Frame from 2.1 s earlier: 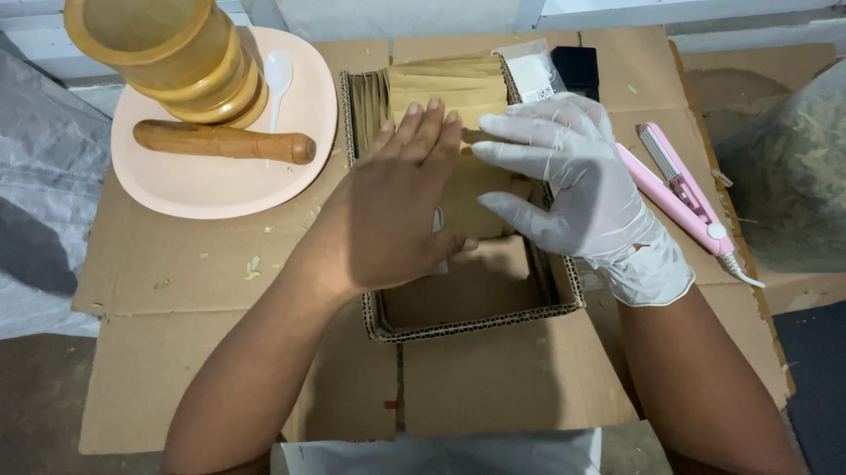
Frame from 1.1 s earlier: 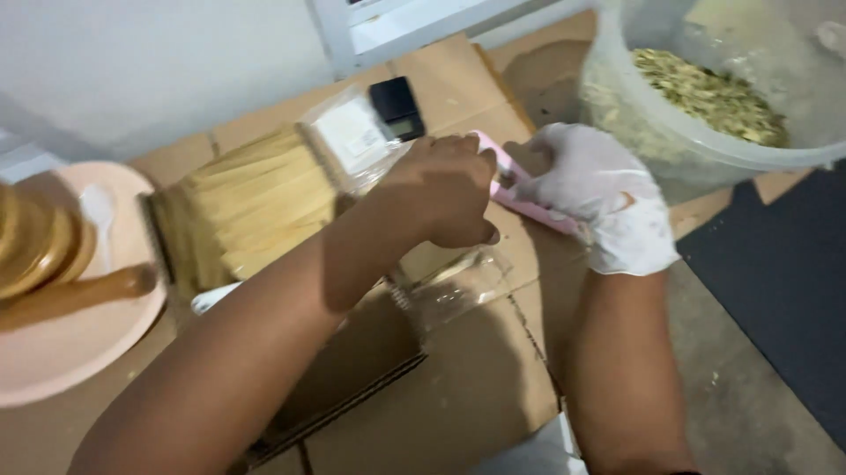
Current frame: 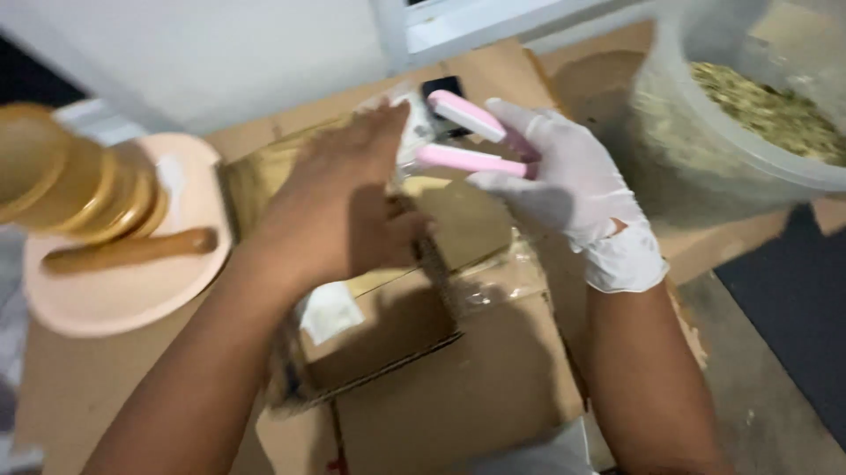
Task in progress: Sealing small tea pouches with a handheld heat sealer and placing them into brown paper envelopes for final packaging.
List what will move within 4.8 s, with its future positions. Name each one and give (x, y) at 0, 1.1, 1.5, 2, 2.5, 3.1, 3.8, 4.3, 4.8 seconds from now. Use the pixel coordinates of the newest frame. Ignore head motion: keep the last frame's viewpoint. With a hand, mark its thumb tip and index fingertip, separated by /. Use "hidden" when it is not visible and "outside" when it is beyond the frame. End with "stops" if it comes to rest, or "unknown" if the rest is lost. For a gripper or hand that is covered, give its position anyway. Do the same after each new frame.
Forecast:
pink handheld heat sealer: (496, 148) (320, 233) (323, 231) (336, 222) (345, 215) (342, 218) (332, 213) (333, 227) (338, 230)
brown paper envelope: (386, 270) (366, 254) (369, 253) (365, 249) (365, 253) stops
left hand: (431, 226)/(408, 104) (317, 242)/(307, 255) (329, 247)/(317, 246) (325, 239)/(317, 252) (347, 243)/(317, 240) (341, 231)/(324, 235) (347, 244)/(320, 255) (352, 246)/(331, 246) (354, 248)/(321, 256)
right hand: (482, 180)/(484, 108) (344, 232)/(338, 194) (339, 229)/(344, 197) (347, 218)/(359, 197) (358, 212)/(369, 194) (352, 213)/(365, 198) (355, 215)/(349, 168) (346, 227)/(347, 193) (347, 230)/(350, 200)

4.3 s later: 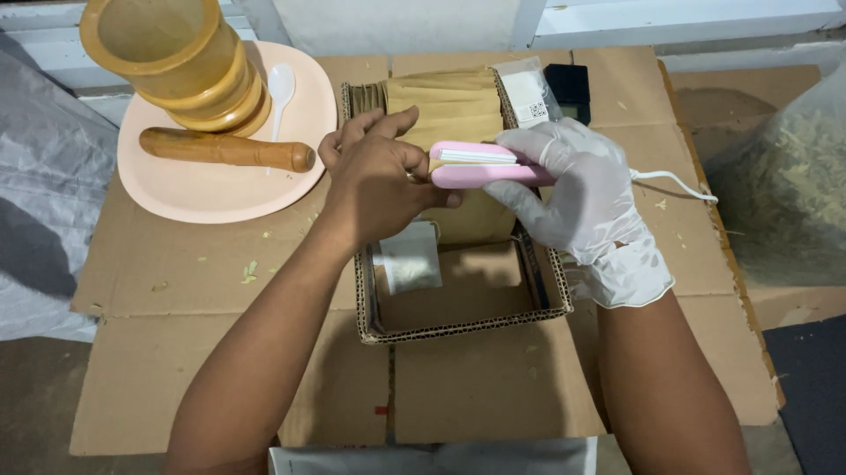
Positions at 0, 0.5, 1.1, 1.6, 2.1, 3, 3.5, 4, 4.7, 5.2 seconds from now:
pink handheld heat sealer: (509, 166) (508, 171) (507, 170) (506, 170) (500, 175) (491, 169) (483, 175) (479, 174) (470, 181) (467, 188)
left hand: (467, 201)/(443, 196) (467, 203)/(431, 202) (466, 199)/(437, 202) (466, 204)/(434, 200) (481, 201)/(446, 196) (474, 195)/(452, 185) (474, 207)/(446, 183) (472, 195)/(446, 190) (497, 211)/(480, 146) (488, 212)/(462, 183)
right hand: (486, 177)/(496, 143) (482, 181)/(494, 151) (484, 180)/(495, 151) (485, 174)/(494, 166) (481, 182)/(491, 160) (474, 178)/(482, 161) (476, 170)/(480, 176) (477, 167)/(481, 170) (470, 173)/(455, 182) (471, 179)/(450, 185)

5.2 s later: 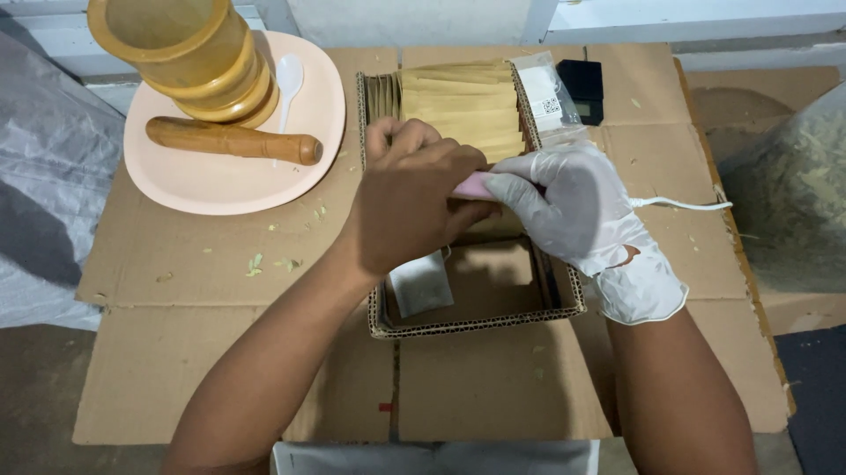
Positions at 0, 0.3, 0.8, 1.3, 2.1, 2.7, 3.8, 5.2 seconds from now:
pink handheld heat sealer: (478, 185) (488, 180) (507, 160) (499, 164) (487, 172) (487, 173) (488, 172) (526, 146)
brown paper envelope: (492, 222) (491, 219) (492, 211) (489, 203) (485, 207) (485, 209) (485, 209) (482, 199)
left hand: (498, 210)/(473, 179) (500, 209)/(483, 176) (501, 207)/(460, 187) (490, 205)/(452, 191) (475, 207)/(433, 201) (478, 208)/(445, 197) (495, 199)/(473, 178) (475, 195)/(467, 127)
right hand: (484, 176)/(461, 181) (485, 173)/(494, 202) (514, 151)/(483, 145) (504, 159)/(508, 166) (487, 168)/(492, 174) (491, 166)/(499, 176) (494, 168)/(497, 169) (509, 163)/(521, 121)

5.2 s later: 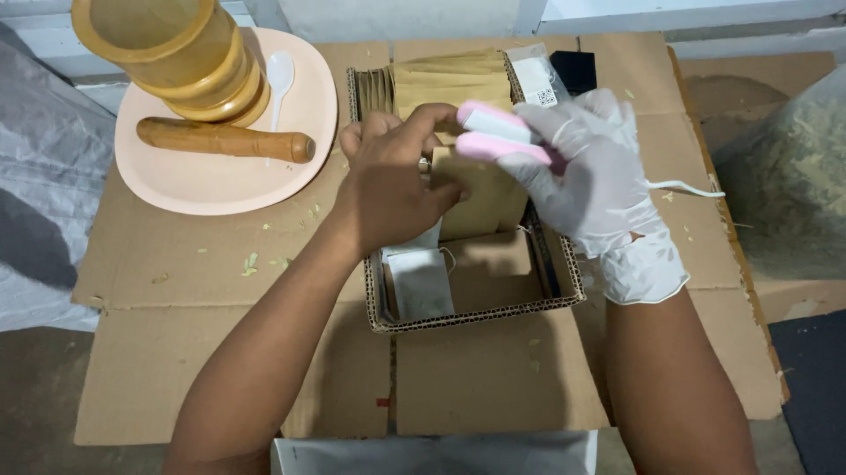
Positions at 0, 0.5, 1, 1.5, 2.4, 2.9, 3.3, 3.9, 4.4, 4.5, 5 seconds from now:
pink handheld heat sealer: (518, 140) (532, 131) (506, 167) (499, 173) (486, 171) (479, 168) stops
left hand: (469, 190)/(460, 121) (469, 186)/(460, 146) (468, 194)/(459, 130) (472, 204)/(464, 154) (477, 180)/(459, 168) (477, 174)/(461, 182) stops
right hand: (501, 157)/(513, 114) (519, 145)/(510, 103) (487, 179)/(490, 145) (477, 174)/(496, 172) (498, 146)/(494, 130) (492, 148)/(490, 132) stops

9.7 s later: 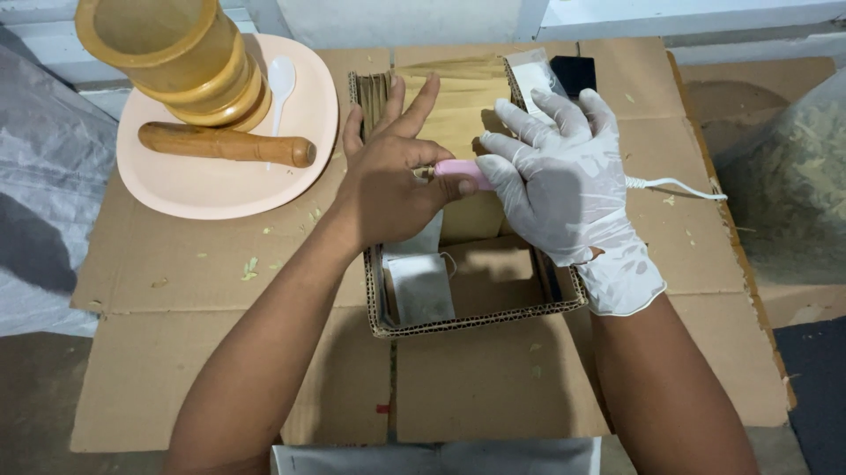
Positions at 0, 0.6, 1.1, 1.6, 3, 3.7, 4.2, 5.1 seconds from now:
pink handheld heat sealer: (476, 173) (475, 169) (503, 174) (521, 142) (674, 148) (680, 181) (684, 208) (684, 208)
brown paper envelope: (471, 212) (472, 214) (469, 216) (479, 207) (491, 213) (491, 213) (491, 213) (492, 195)
left hand: (480, 183)/(462, 187) (472, 181)/(473, 168) (478, 185)/(464, 162) (475, 190)/(460, 118) (660, 233)/(674, 154) (636, 205)/(657, 113) (462, 190)/(465, 88) (433, 182)/(431, 169)
right hand: (486, 158)/(487, 137) (486, 161)/(483, 138) (485, 188)/(483, 155) (505, 174)/(508, 122) (636, 188)/(657, 155) (633, 160)/(658, 132) (496, 195)/(489, 110) (521, 168)/(512, 137)

